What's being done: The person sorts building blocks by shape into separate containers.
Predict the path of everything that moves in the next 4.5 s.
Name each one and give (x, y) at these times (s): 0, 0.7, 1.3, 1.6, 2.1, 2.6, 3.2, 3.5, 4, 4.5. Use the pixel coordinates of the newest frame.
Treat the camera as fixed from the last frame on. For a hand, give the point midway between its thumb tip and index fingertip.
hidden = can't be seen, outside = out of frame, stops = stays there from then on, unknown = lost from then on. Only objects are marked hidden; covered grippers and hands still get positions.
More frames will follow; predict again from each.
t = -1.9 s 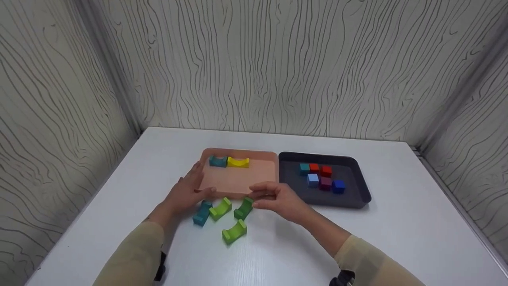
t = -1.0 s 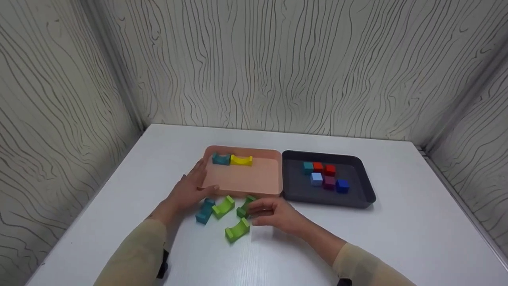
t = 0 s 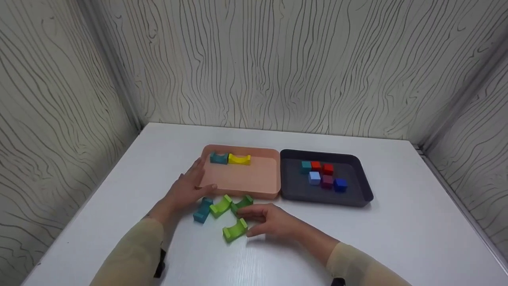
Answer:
light green arch block: (235, 231) (236, 233) (236, 233) (236, 233) (237, 230) (238, 219) (242, 183) (241, 165) (234, 149) (229, 152)
right hand: (247, 229) (247, 231) (248, 234) (248, 234) (250, 230) (252, 218) (256, 185) (256, 170) (249, 156) (243, 159)

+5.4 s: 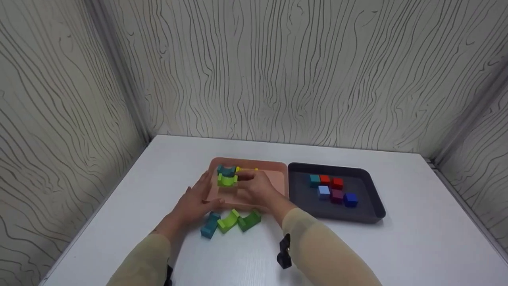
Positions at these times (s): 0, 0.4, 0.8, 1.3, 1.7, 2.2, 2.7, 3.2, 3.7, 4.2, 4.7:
right hand: (240, 185) (238, 186) (237, 185) (237, 186) (237, 187) (236, 186) (237, 184) (240, 177) (255, 177) (265, 202) (268, 217)

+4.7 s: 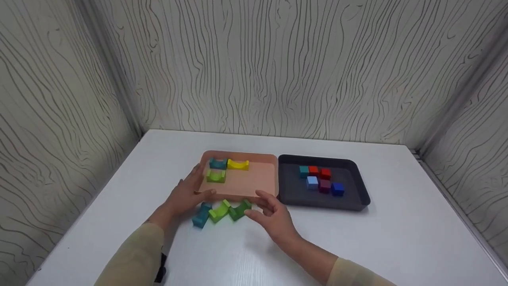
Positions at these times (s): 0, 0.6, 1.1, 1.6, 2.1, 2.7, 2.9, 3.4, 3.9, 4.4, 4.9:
dark green arch block: (240, 211) (240, 211) (240, 209) (237, 210) (235, 210) (237, 214) (237, 215) (238, 216) (238, 216) (238, 212) (240, 192)
right hand: (258, 206) (251, 211) (245, 210) (241, 212) (240, 212) (243, 218) (244, 219) (244, 220) (245, 219) (246, 216) (247, 197)

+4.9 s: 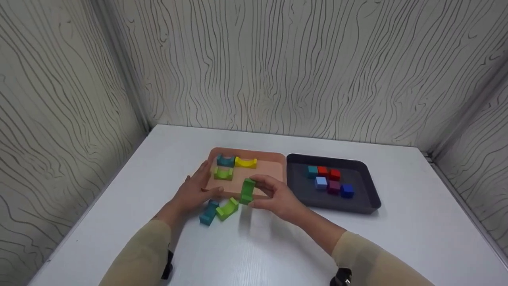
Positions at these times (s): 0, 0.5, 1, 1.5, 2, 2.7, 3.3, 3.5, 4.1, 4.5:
dark green arch block: (248, 191) (251, 171) (250, 162) (247, 167) (243, 171) (241, 172) stops
right hand: (255, 196) (259, 176) (257, 167) (253, 172) (250, 176) stops

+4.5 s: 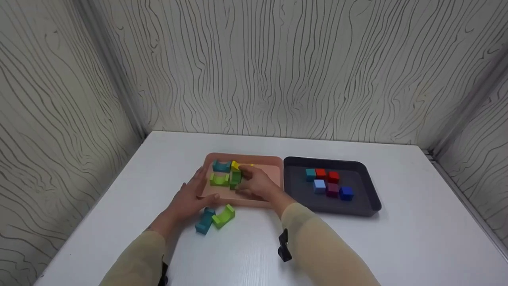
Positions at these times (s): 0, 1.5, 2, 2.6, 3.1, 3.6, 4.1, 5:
right hand: (244, 182) (244, 172) (250, 157) (249, 172) (245, 195) (244, 204) (239, 204) (237, 206)

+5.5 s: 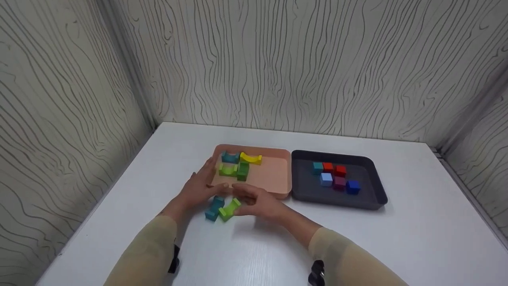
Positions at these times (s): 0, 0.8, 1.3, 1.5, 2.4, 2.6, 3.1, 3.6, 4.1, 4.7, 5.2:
light green arch block: (229, 211) (229, 215) (229, 216) (229, 216) (232, 214) (235, 215) (245, 199) (255, 172) (260, 161) (260, 161) (259, 165)
right hand: (240, 204) (237, 213) (240, 218) (240, 218) (243, 217) (247, 216) (257, 201) (266, 177) (272, 167) (272, 166) (269, 170)

